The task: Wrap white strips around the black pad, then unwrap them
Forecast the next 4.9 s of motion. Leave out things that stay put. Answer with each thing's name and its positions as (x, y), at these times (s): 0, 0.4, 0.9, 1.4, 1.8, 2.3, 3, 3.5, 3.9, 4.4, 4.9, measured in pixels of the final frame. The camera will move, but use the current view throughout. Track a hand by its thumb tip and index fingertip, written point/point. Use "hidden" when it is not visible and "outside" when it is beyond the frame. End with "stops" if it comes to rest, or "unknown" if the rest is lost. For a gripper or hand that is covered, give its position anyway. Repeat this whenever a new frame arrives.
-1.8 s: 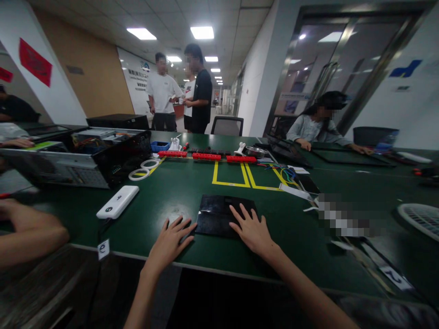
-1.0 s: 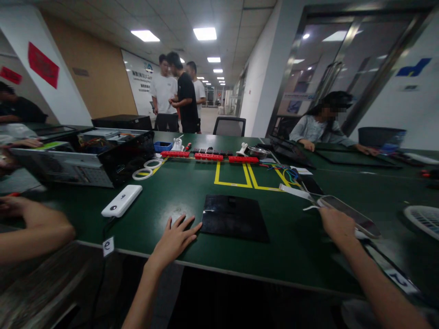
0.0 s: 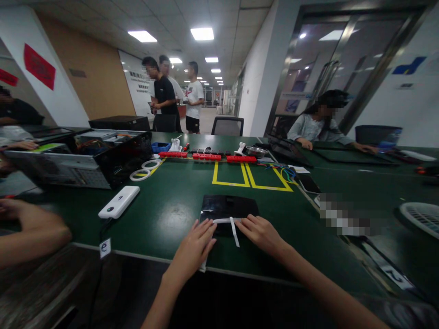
black plastic pad: (230, 216) (230, 216) (230, 216) (230, 216) (230, 216) (230, 216) (230, 216) (233, 214) (267, 213) (291, 215) (291, 215)
white ribbon cable strips: (232, 220) (228, 219) (226, 219) (226, 219) (226, 219) (226, 220) (226, 220) (231, 219) (268, 218) (292, 221) (293, 207)
left hand: (213, 239)/(217, 225) (229, 246)/(224, 221) (229, 245)/(221, 221) (228, 244)/(221, 221) (231, 247)/(221, 221) (230, 245)/(220, 222) (184, 221)/(186, 213) stops
right hand: (245, 226)/(237, 223) (238, 226)/(231, 222) (236, 228)/(229, 223) (233, 228)/(226, 222) (228, 246)/(221, 224) (240, 256)/(226, 244) (246, 228)/(235, 220) (209, 231)/(206, 212) (250, 227)/(242, 205) (275, 225)/(266, 208) (292, 211)/(287, 209)

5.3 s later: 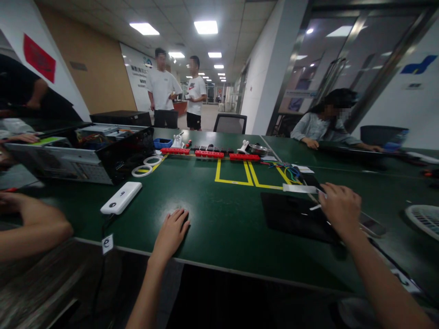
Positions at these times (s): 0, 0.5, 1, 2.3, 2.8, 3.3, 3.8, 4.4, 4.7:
black plastic pad: (298, 217) (290, 217) (284, 217) (229, 215) stops
white ribbon cable strips: (322, 196) (325, 200) (325, 200) (327, 199) (317, 190) (236, 225) (224, 220) stops
left hand: (188, 222)/(189, 212) (189, 221)/(189, 212) (189, 221)/(190, 212) (197, 233)/(204, 224) (197, 232)/(202, 221) (191, 224)/(197, 217) (227, 249)/(226, 224) (235, 251)/(226, 223) (235, 252)/(226, 222)

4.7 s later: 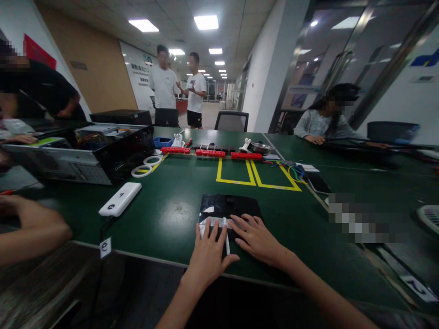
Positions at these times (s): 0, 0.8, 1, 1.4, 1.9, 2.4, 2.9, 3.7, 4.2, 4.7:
black plastic pad: (230, 217) (230, 217) (230, 217) (231, 219) (253, 215) (305, 218) (306, 219) (304, 220) (305, 220) (291, 221)
white ribbon cable strips: (226, 223) (228, 224) (228, 224) (228, 225) (253, 221) (303, 224) (305, 226) (327, 207) stops
left hand: (237, 256)/(227, 225) (237, 257)/(229, 225) (213, 238)/(213, 215) (179, 224)/(181, 215) stops
right hand: (237, 240)/(228, 223) (253, 226)/(243, 209) (268, 215)/(257, 207) (206, 243)/(199, 219) (235, 237)/(227, 213) (282, 232)/(274, 212) (298, 227)/(290, 224) (308, 209)/(304, 209) (316, 217)/(313, 210) (299, 221)/(309, 206)

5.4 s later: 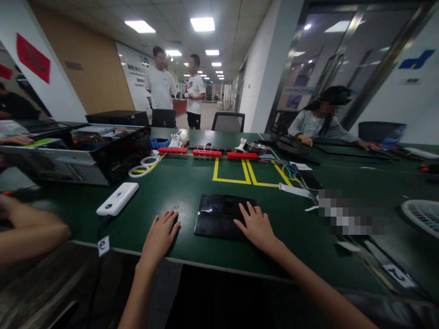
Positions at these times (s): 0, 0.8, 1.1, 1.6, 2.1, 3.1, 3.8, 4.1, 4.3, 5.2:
white ribbon cable strips: (319, 204) (319, 204) (323, 207) (317, 196) (239, 222) (219, 216) stops
left hand: (178, 223)/(179, 213) (196, 232)/(196, 217) (196, 232)/(196, 217) (193, 229)/(195, 214) (187, 225)/(194, 215) (209, 227)/(213, 216) (208, 226)/(210, 214) (209, 232)/(209, 214) (205, 227)/(205, 208) (177, 222)/(181, 216)
right hand: (236, 218)/(240, 204) (301, 212)/(305, 206) (332, 220)/(327, 224) (334, 212)/(323, 205) (268, 227)/(250, 222) (235, 225)/(224, 221) (229, 226)/(216, 219) (226, 235)/(215, 219) (228, 233)/(217, 219) (200, 222)/(194, 207)

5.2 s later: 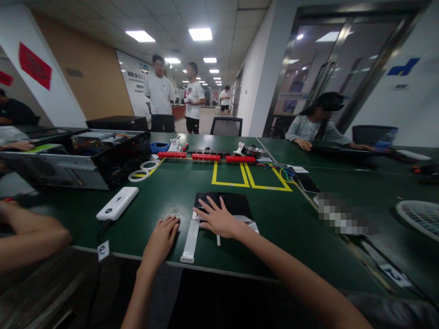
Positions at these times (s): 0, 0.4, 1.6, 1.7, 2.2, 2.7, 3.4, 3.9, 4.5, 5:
black plastic pad: (223, 213) (236, 212) (298, 218) (298, 218) (295, 216) (296, 217) (261, 220) (263, 222) (248, 225) (225, 228)
white ribbon cable strips: (218, 218) (233, 218) (317, 196) (332, 195) (308, 197) (308, 197) (281, 198) (296, 197) stops
left hand: (177, 226)/(181, 219) (178, 226)/(181, 220) (179, 226)/(181, 220) (178, 227)/(180, 220) (179, 227)/(180, 219) (179, 227)/(181, 220) (179, 227)/(180, 219) (179, 227)/(181, 220) (182, 229)/(184, 220) (202, 246)/(201, 224)
right hand: (200, 226)/(194, 210) (216, 225)/(209, 210) (317, 198)/(314, 196) (330, 191)/(329, 191) (296, 205)/(292, 204) (304, 211)/(302, 209) (268, 214)/(273, 208) (282, 208)/(285, 210) (242, 221)/(245, 209) (218, 224)/(226, 212)

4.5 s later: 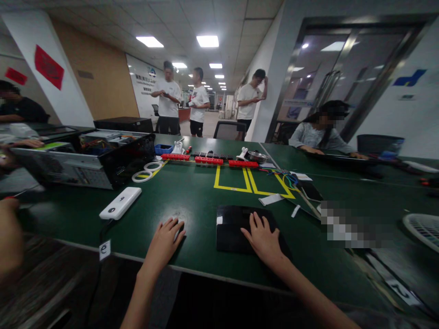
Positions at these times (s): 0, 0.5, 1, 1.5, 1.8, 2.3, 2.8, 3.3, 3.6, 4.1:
black plastic pad: (250, 231) (226, 234) stops
white ribbon cable strips: (299, 206) (299, 206) (296, 205) (299, 206) (300, 196) (230, 225) (220, 232) stops
left hand: (183, 232)/(185, 223) (202, 251)/(203, 228) (200, 250)/(201, 228) (201, 249)/(201, 228) (202, 248)/(201, 224) (191, 239)/(197, 225) (219, 260)/(222, 236) (220, 264)/(221, 239) (219, 265)/(221, 241) (209, 251)/(212, 228)
right hand: (244, 227)/(247, 215) (220, 229)/(227, 217) (283, 205)/(281, 199) (308, 215)/(297, 210) (307, 201)/(302, 200) (245, 230)/(235, 227) (230, 242)/(222, 236) (230, 251)/(221, 239) (231, 264)/(222, 240) (235, 259)/(226, 240)

